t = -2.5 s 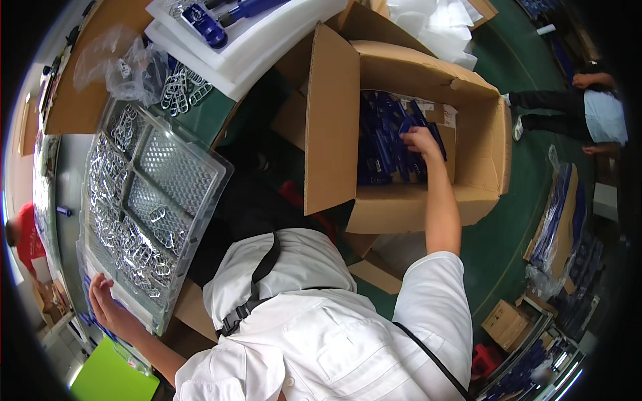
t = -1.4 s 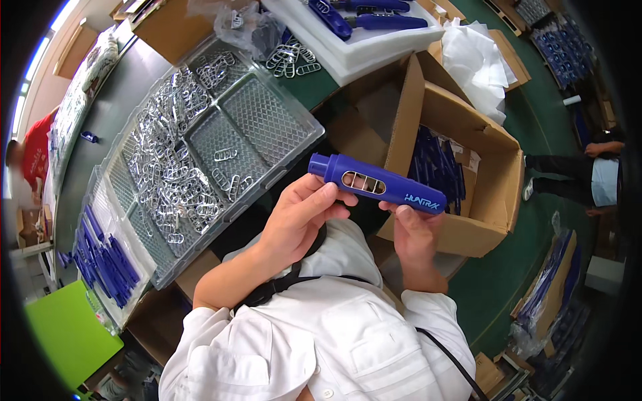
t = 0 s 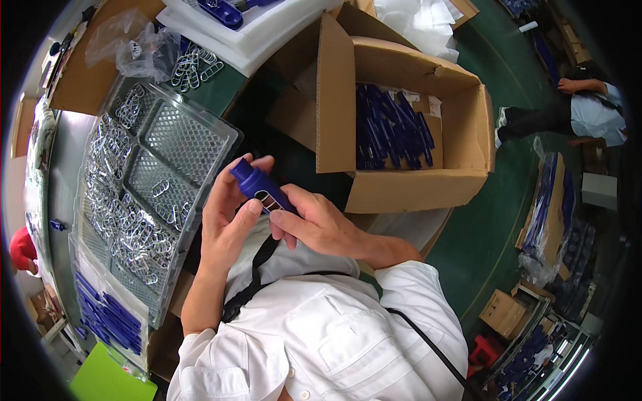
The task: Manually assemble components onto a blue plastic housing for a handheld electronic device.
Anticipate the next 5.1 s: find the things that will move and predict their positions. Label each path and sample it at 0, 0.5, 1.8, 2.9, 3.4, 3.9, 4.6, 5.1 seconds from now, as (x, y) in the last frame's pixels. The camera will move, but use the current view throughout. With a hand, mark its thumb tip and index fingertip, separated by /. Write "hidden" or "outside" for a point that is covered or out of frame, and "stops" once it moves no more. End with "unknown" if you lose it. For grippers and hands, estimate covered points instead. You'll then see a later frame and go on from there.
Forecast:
blue plastic housing with chrome trim: (271, 198) (271, 198) (262, 202) (251, 190) (250, 193) (251, 194) (430, 111) hidden
left hand: (259, 197)/(252, 161) (254, 176)/(258, 146) unknown
right hand: (273, 215)/(271, 211) (282, 213)/(260, 193) (274, 218)/(254, 197) (289, 197)/(277, 156) (288, 202)/(278, 159) (286, 205)/(278, 163) (428, 124)/(438, 122) (392, 164)/(395, 153)

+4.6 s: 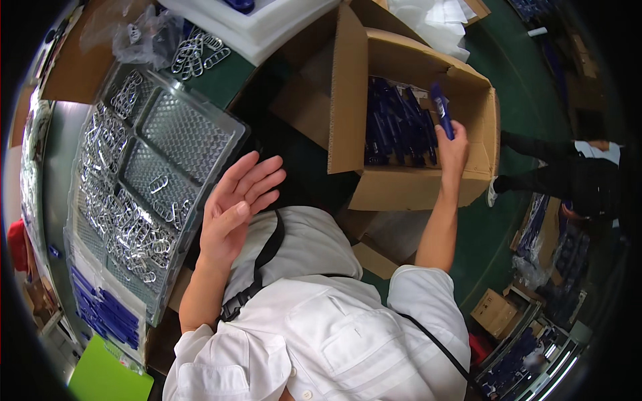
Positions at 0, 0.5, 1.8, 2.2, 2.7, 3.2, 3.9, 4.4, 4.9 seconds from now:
blue plastic housing: hidden hidden (419, 120) (380, 163) (337, 201) (324, 204) (322, 206) (328, 205) (421, 97)
left hand: (248, 203)/(255, 151) (271, 193)/(282, 154) (284, 204)/(299, 170) (290, 205)/(303, 166) (254, 194)/(283, 184) (241, 199)/(272, 166) (253, 205)/(276, 169) (258, 206)/(282, 169) (245, 280)/(256, 239)
right hand: (439, 125)/(449, 123) (397, 160)/(400, 149) (446, 143)/(437, 139) (443, 196)/(424, 185) (407, 225)/(391, 214) (390, 217)/(381, 211) (378, 217)/(384, 192) (381, 216)/(387, 187) (431, 111)/(433, 117)

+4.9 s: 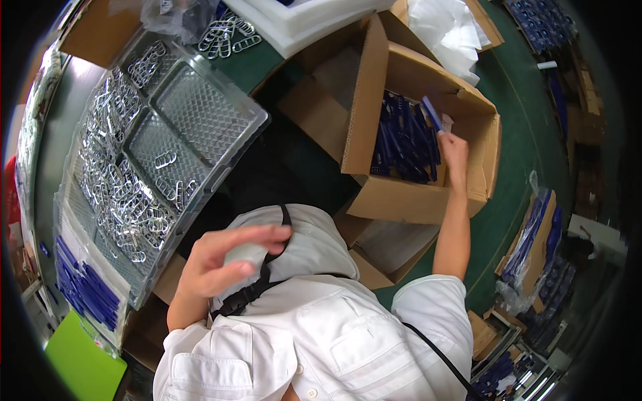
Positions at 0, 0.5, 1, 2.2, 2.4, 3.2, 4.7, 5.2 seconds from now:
blue plastic housing: hidden hidden hidden hidden (164, 357) (190, 198) (184, 198) (168, 219)
chrome oval button trim: hidden hidden hidden (165, 157) (138, 178) (141, 226) (162, 218) (138, 234)
left hand: (253, 266)/(270, 225) (170, 325)/(177, 324) (217, 311)/(216, 311) (185, 334)/(184, 332) (160, 360)/(151, 348) (147, 238)/(168, 196) (167, 220)/(179, 222) (152, 264)/(121, 242)
right hand: (442, 131)/(442, 136) (421, 131)/(423, 132) (312, 5)/outside (175, 147)/(169, 144) (148, 171)/(144, 164) (150, 215)/(133, 212) (159, 208)/(143, 199) (148, 219)/(127, 207)

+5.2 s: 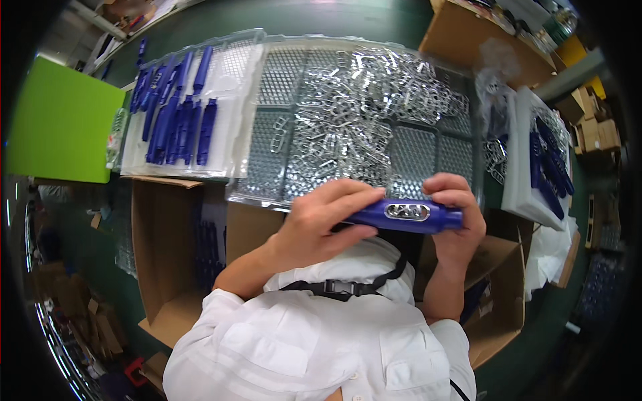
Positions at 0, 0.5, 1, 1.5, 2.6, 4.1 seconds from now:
blue plastic housing: (399, 215) (396, 196) outside hidden (228, 5) (228, 5)
chrome oval button trim: (407, 212) (407, 199) hidden hidden hidden hidden
left hand: (371, 229)/(384, 192) (369, 208)/(381, 171) outside (137, 134)/(130, 116) (237, 243)/(233, 242) (432, 198)/(447, 177)
right hand: (421, 213)/(436, 197) (430, 196)/(436, 176) (440, 201)/(445, 191) (409, 194)/(411, 177) (473, 176)/(469, 166) (502, 195)/(516, 189)

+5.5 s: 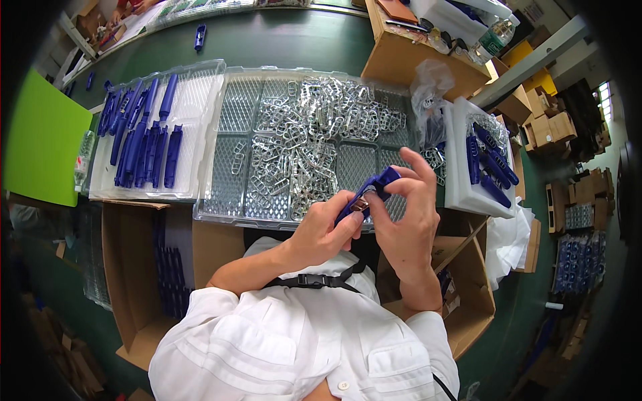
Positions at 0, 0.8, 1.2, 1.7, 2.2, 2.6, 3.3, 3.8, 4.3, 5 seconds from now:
blue plastic housing: (363, 197) (365, 199) (368, 210) (364, 196) (290, 30) (248, 67) stops
blue plastic housing: hidden hidden hidden hidden hidden hidden hidden hidden (158, 266) (347, 237)
chrome oval button trim: (361, 204) (367, 205) (381, 210) (380, 193) (325, 96) (293, 50) hidden hidden hidden hidden
chrome oval button trim: hidden hidden hidden hidden hidden hidden (385, 187) (394, 203) (395, 201) (361, 230)
left hand: (358, 216)/(362, 210) (357, 209)/(358, 209) (355, 228)/(359, 190) (354, 212)/(356, 180) (276, 19)/(271, 29) (170, 75)/(173, 59) (180, 266)/(177, 265) (183, 262)/(173, 263) (147, 261)/(149, 253) (336, 249)/(357, 223)
right hand: (373, 194)/(390, 179) (374, 194)/(383, 182) (399, 209)/(406, 189) (393, 192)/(401, 171) (392, 201)/(395, 192) (372, 209)/(371, 198) (382, 197)/(374, 174) (391, 197)/(393, 188) (400, 195)/(401, 188) (377, 224)/(382, 217)

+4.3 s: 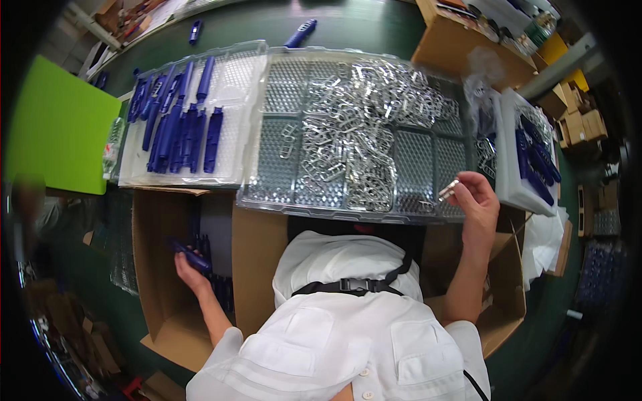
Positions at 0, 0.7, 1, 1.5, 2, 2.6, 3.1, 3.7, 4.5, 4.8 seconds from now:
blue plastic housing: (301, 34) (301, 34) (301, 34) (301, 34) (301, 34) (301, 34) (301, 34) (301, 34) (244, 33) (248, 31)
blue plastic housing: (191, 257) (396, 227) (403, 228) (406, 223) (407, 217) (406, 206) (402, 219) (407, 211) (279, 31) (279, 31)
chrome oval button trim: (447, 190) (413, 220) (406, 220) (405, 224) (405, 217) (402, 212) (407, 219) (413, 208) (280, 26) (280, 26)
left hand: (179, 252)/(182, 244) (398, 240)/(417, 212) (395, 239)/(418, 212) (395, 236)/(416, 214) (410, 221)/(412, 222) (412, 217)/(416, 215) (410, 235)/(416, 199) (413, 228)/(420, 193) (268, 40)/(260, 39) (272, 40)/(268, 33)
right hand: (458, 184)/(459, 176) (442, 213)/(449, 205) (432, 214)/(437, 209) (431, 210)/(437, 210) (420, 210)/(431, 194) (421, 204)/(428, 189) (438, 215)/(447, 195) (434, 207)/(443, 187) (447, 211)/(451, 202) (450, 202)/(454, 190)

